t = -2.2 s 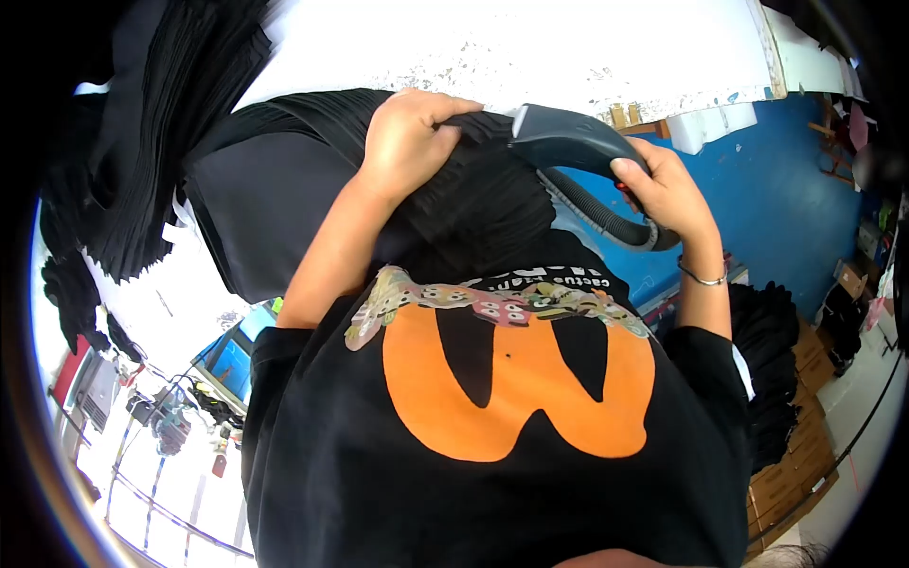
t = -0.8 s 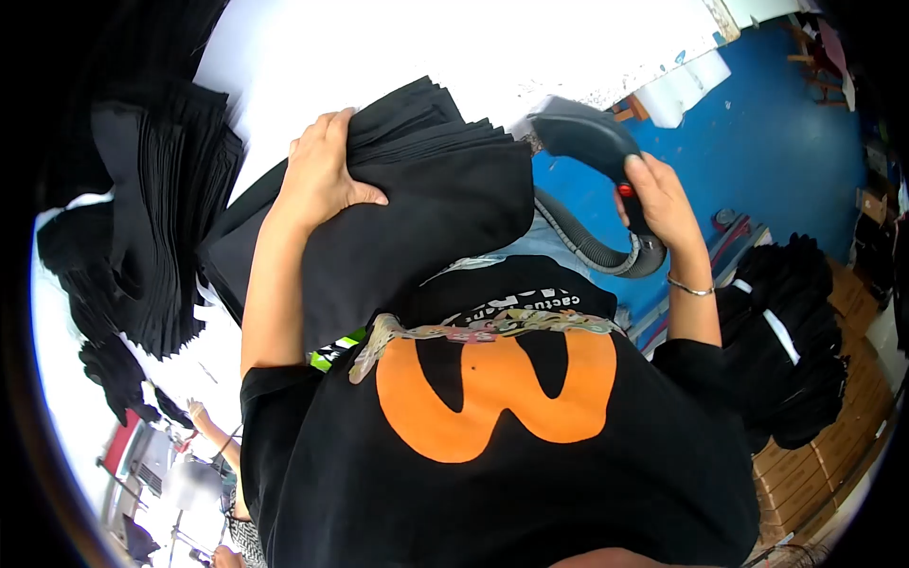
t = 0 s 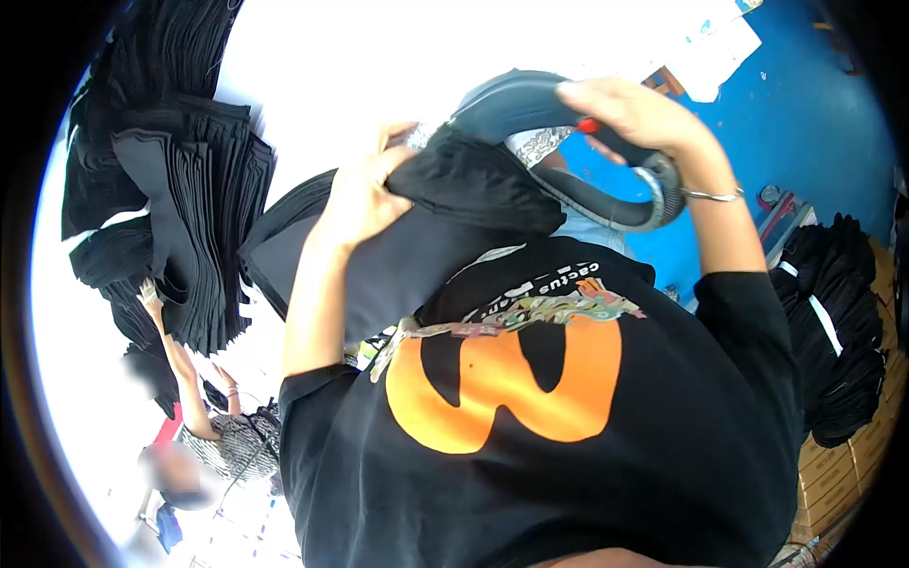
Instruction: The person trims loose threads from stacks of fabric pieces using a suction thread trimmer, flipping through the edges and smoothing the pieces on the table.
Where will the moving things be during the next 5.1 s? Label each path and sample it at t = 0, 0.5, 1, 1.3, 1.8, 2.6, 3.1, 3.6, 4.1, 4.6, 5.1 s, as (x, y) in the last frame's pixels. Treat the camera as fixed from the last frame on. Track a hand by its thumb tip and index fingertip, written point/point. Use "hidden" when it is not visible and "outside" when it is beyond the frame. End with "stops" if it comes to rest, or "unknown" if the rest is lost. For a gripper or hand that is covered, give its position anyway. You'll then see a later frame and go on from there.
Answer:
dark handheld suction thread trimmer: (528, 101) (521, 66) (730, 111) (770, 82) (558, 127) (401, 257) (423, 257) (462, 212) (537, 43) (450, 171) (409, 136)
stack of black fabric pieces: (405, 227) (404, 232) (207, 264) (261, 180) (374, 133) (373, 165) (372, 173) (367, 203) (383, 177) (387, 168) (389, 165)
left hand: (409, 189)/(424, 148) (440, 213)/(454, 173) (140, 405)/(115, 390) (185, 355)/(185, 320) (356, 242)/(338, 240) (351, 224)/(353, 224) (344, 214)/(348, 224) (342, 233)/(345, 239) (366, 195)/(360, 209) (361, 187)/(354, 189) (361, 186)/(357, 193)
right hand: (559, 90)/(572, 127) (546, 64)/(554, 101) (761, 138)/(721, 162) (806, 126)/(754, 137) (589, 177)/(606, 145) (436, 281)/(435, 245) (451, 276)/(458, 237) (507, 261)/(504, 219) (553, 91)/(588, 67) (474, 211)/(498, 164) (411, 167)/(450, 135)

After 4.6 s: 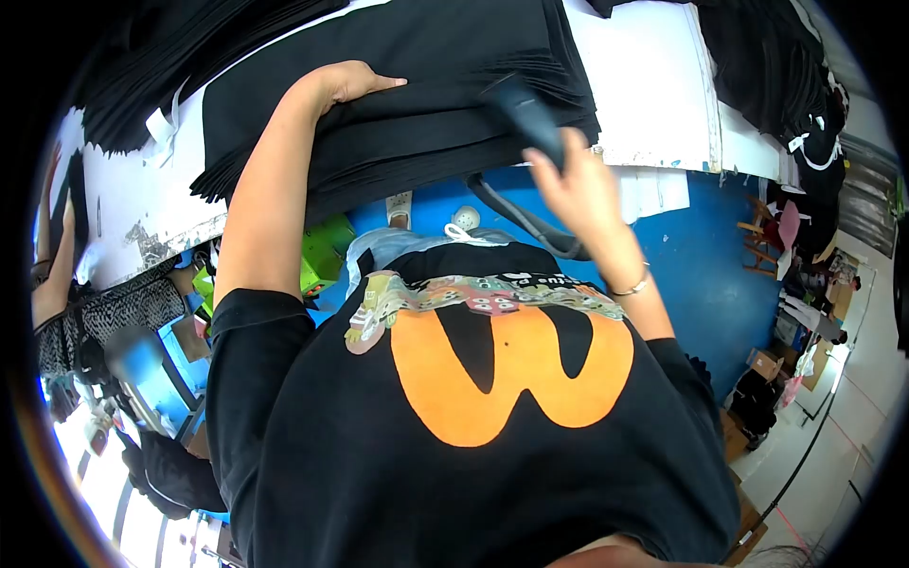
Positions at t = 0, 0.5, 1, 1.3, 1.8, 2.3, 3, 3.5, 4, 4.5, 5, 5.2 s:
dark handheld suction thread trimmer: (531, 119) (522, 78) (601, 86) (553, 123) (585, 129) (696, 175) (711, 134) (674, 97) (682, 105) (667, 98) (662, 102) (661, 105)
stack of black fabric pieces: (401, 99) (405, 98) (401, 93) (416, 91) (443, 81) (426, 89) (443, 56) (408, 78) stops
left hand: (405, 85)/(373, 89) (403, 85)/(372, 93) (405, 81)/(372, 91) (402, 120)/(377, 84) (462, 161)/(467, 132) (385, 57)/(374, 21) (427, 150)/(429, 98) (491, 85)/(477, 35) (472, 39)/outside (474, 38)/outside (469, 48)/outside (466, 55)/(431, 5)
right hand: (530, 154)/(559, 142) (509, 95)/(539, 102) (580, 110)/(598, 125) (543, 151)/(569, 146) (588, 165)/(604, 147) (689, 192)/(680, 198) (705, 149)/(693, 154) (675, 123)/(671, 123) (681, 129)/(680, 129) (664, 125)/(663, 129) (661, 129)/(655, 128) (659, 133)/(651, 133)

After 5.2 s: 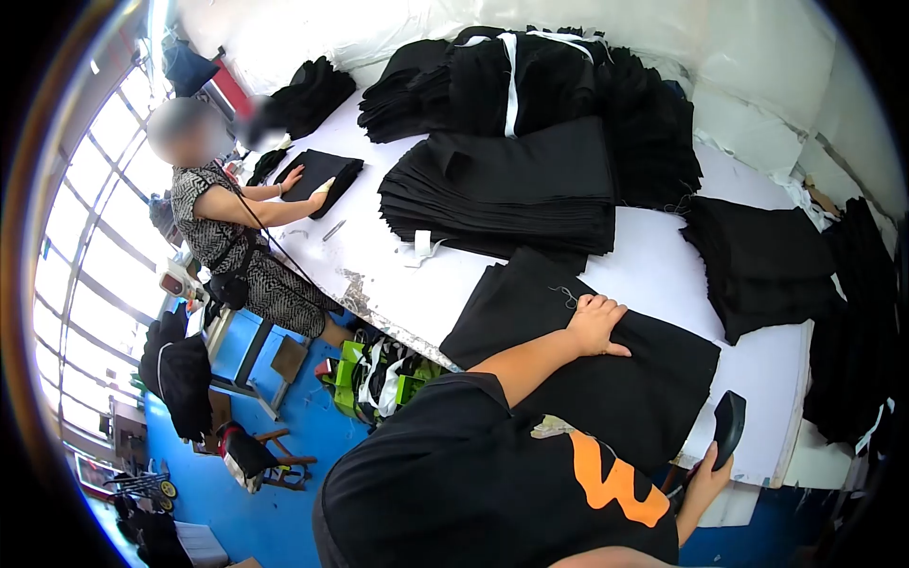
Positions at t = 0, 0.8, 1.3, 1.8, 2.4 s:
left hand: (625, 355)/(622, 309) (621, 360)/(620, 312) (622, 360)/(620, 313) (622, 359)/(622, 312) (644, 266)/(645, 252)

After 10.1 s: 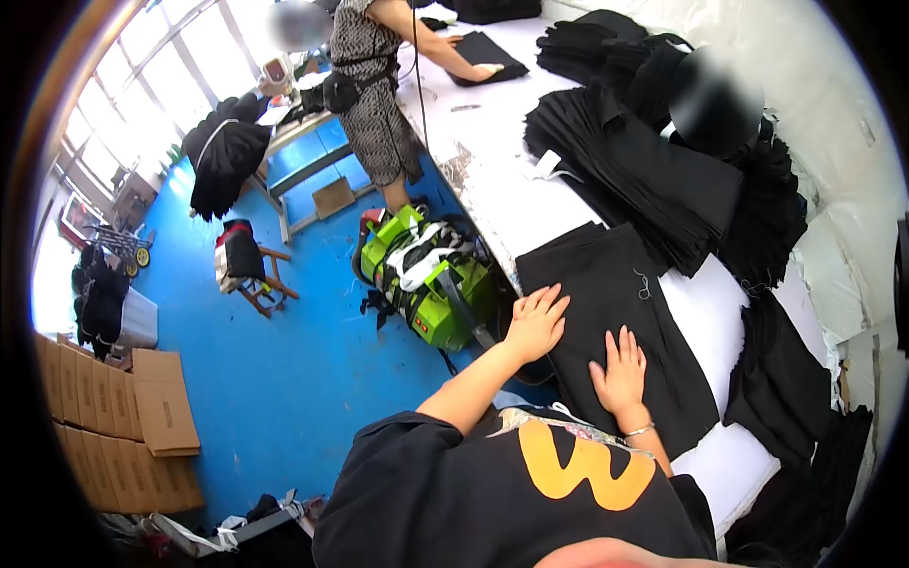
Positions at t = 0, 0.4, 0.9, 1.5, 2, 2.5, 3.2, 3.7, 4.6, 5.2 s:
left hand: (561, 322)/(566, 299) (560, 323)/(566, 300) (564, 320)/(569, 286) (588, 327)/(596, 305) (586, 327)/(595, 308) (585, 325)/(595, 306) (584, 317)/(591, 306) (630, 111)/(633, 98) (618, 201)/(625, 183) (593, 300)/(608, 286)
right hand: (601, 358)/(622, 325) (597, 364)/(614, 334) (597, 363)/(615, 333) (599, 362)/(614, 334) (602, 362)/(617, 335) (601, 362)/(616, 336) (610, 357)/(617, 328) (585, 71)/(577, 53) (698, 230)/(707, 198) (635, 374)/(658, 354)

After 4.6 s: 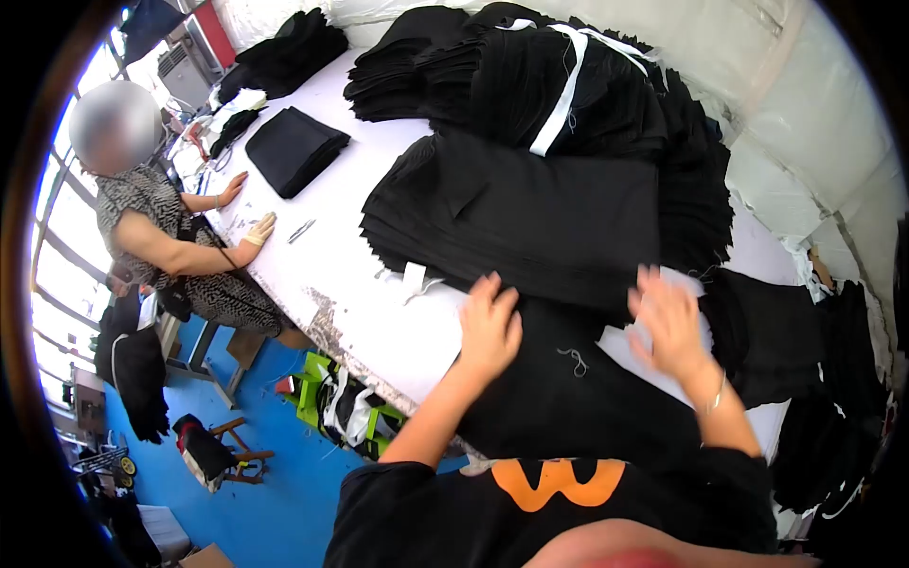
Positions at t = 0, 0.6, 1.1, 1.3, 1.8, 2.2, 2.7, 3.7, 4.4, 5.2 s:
left hand: (515, 316)/(513, 292) (535, 435)/(545, 417) (532, 432)/(539, 414) (531, 431)/(538, 414) (543, 454)/(550, 442) unknown
right hand: (632, 327)/(635, 291) (610, 462)/(626, 436) (611, 463)/(626, 437) (610, 464)/(626, 439) (668, 486)/(697, 443) unknown

